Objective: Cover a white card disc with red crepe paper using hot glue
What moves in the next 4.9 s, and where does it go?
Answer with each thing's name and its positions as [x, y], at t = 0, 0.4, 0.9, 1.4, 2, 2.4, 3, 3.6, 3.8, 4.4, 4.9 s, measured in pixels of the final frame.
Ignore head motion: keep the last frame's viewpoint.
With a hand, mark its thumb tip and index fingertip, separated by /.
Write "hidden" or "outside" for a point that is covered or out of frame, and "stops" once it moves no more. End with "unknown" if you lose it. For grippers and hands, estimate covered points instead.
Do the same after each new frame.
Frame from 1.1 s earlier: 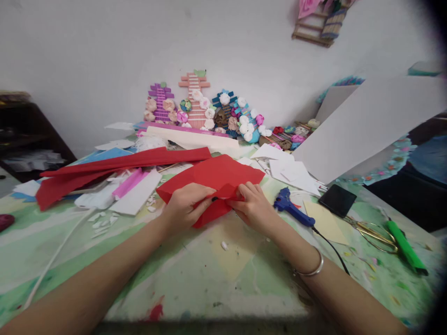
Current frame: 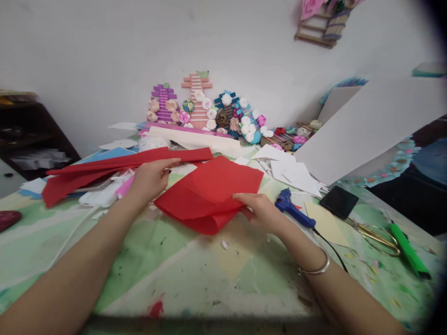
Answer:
red crepe paper wrapped around card disc: [211, 193] [219, 191] [227, 182] [227, 188] [223, 187] [221, 191] [225, 190] [220, 186] [223, 187] [224, 192] [226, 204]
left hand: [172, 169]/[181, 160] [199, 191]/[206, 173] [199, 185]/[204, 181] [196, 183]/[197, 187] [194, 177]/[197, 181] [193, 191]/[203, 196] [220, 191]/[216, 199] [194, 162]/[197, 170] [199, 169]/[202, 178] [210, 207]/[212, 199] [193, 237]/[204, 236]
right hand: [244, 209]/[234, 209] [253, 199]/[246, 196] [257, 189]/[254, 188] [245, 217]/[233, 206] [246, 202]/[240, 202] [243, 213]/[238, 215] [245, 217]/[242, 219] [248, 203]/[244, 201] [250, 211]/[244, 210] [253, 195]/[250, 193] [284, 178]/[273, 190]

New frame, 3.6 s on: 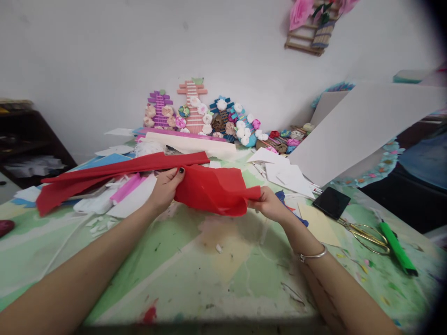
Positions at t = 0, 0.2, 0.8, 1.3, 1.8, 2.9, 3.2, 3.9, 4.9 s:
red crepe paper wrapped around card disc: [214, 190] [216, 191] [217, 196] [217, 208] [216, 212] [215, 217] [215, 215] [218, 215] [221, 214]
gold-handled scissors: [362, 234] [362, 234] [362, 234] [362, 234] [362, 234] [382, 248] [393, 292] [231, 310] [238, 300]
left hand: [187, 168]/[191, 175] [192, 174]/[196, 183] [202, 211]/[205, 204] [186, 241]/[196, 240] [154, 282]/[179, 272] [181, 283]/[161, 279] [182, 273]/[178, 258] [168, 223]/[168, 233] [209, 250]/[214, 242]
right hand: [241, 206]/[237, 204] [242, 214]/[237, 213] [245, 199]/[242, 196] [273, 182]/[263, 193] [370, 207]/[364, 208] [391, 258]/[382, 246] [382, 291]/[380, 280] [206, 307]/[226, 306] [221, 296]/[229, 297]

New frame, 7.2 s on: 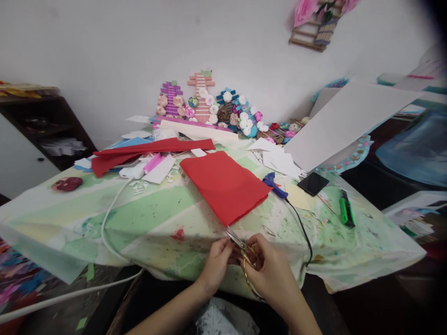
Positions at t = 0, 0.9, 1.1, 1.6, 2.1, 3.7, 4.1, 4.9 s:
red crepe paper wrapped around card disc: [226, 184] [226, 184] [226, 184] [225, 185] [213, 177] [218, 194] stops
gold-handled scissors: [246, 253] [236, 248] [237, 248] [236, 248] [228, 246] hidden [253, 261] [251, 263]
left hand: [238, 240]/[240, 248] [225, 234]/[233, 238] [230, 232]/[243, 238] [202, 194]/[200, 195] [202, 152]/[202, 152] [245, 236]/[247, 229] [244, 231]/[247, 227] [246, 235]/[249, 234]
right hand: [246, 258]/[248, 252] [235, 256]/[234, 247] [237, 256]/[233, 244] [234, 253]/[235, 247] [224, 256]/[225, 244] unknown

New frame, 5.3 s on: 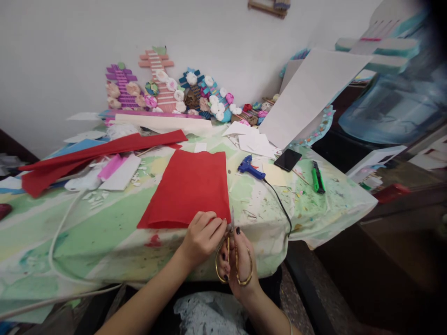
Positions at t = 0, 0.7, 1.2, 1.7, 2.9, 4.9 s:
red crepe paper wrapped around card disc: [192, 189] [191, 189] [190, 191] [188, 192] [187, 199] [182, 196]
gold-handled scissors: [233, 251] [231, 249] [230, 248] [228, 247] hidden [297, 197]
left hand: [224, 227]/[227, 223] [222, 228]/[226, 225] [215, 238]/[222, 233] [212, 244]/[219, 239] [205, 261]/[213, 252] [178, 264]/[196, 238]

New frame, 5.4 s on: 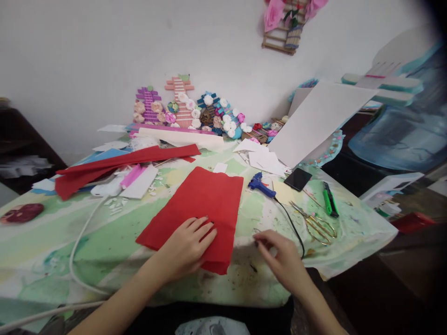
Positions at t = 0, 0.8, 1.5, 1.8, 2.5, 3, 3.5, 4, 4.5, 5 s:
red crepe paper wrapped around card disc: [201, 209] [205, 215] [211, 190] [179, 179] [184, 205] [178, 210] [182, 210] [196, 214] [196, 215] [193, 214]
left hand: [205, 248]/[217, 231] [196, 220]/[215, 211] [193, 186]/[205, 175] [150, 159]/[148, 156] [172, 208]/[165, 198] [150, 212]/[147, 207] [147, 223]/[137, 214] [157, 228]/[170, 222] [150, 237]/[157, 226] [133, 226]/[138, 213]
right hand: [259, 243]/[253, 241] [219, 253]/[214, 256] [248, 225]/[234, 225] [225, 237]/[219, 230] [198, 228]/[188, 217] [203, 225]/[202, 223] [222, 226]/[214, 225] [246, 221]/[236, 221] [246, 242]/[238, 243] [228, 258]/[222, 258]

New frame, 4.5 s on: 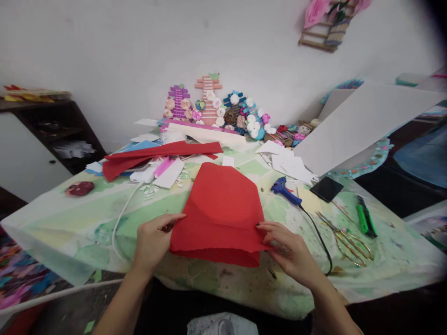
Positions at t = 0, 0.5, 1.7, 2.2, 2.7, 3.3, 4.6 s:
red crepe paper wrapped around card disc: [222, 212] [220, 211] [212, 211] stops
gold-handled scissors: [344, 238] [344, 238] [343, 239] [350, 251] [361, 270] [231, 276] [227, 274]
left hand: [179, 225]/[186, 216] [168, 213]/[170, 202] [187, 223]/[184, 218] [192, 230]/[192, 225] [199, 240]/[199, 228] [201, 242]/[201, 233] [199, 244]/[200, 240]
right hand: [271, 247]/[263, 247] [252, 259]/[246, 258] [351, 247]/[355, 244] unknown

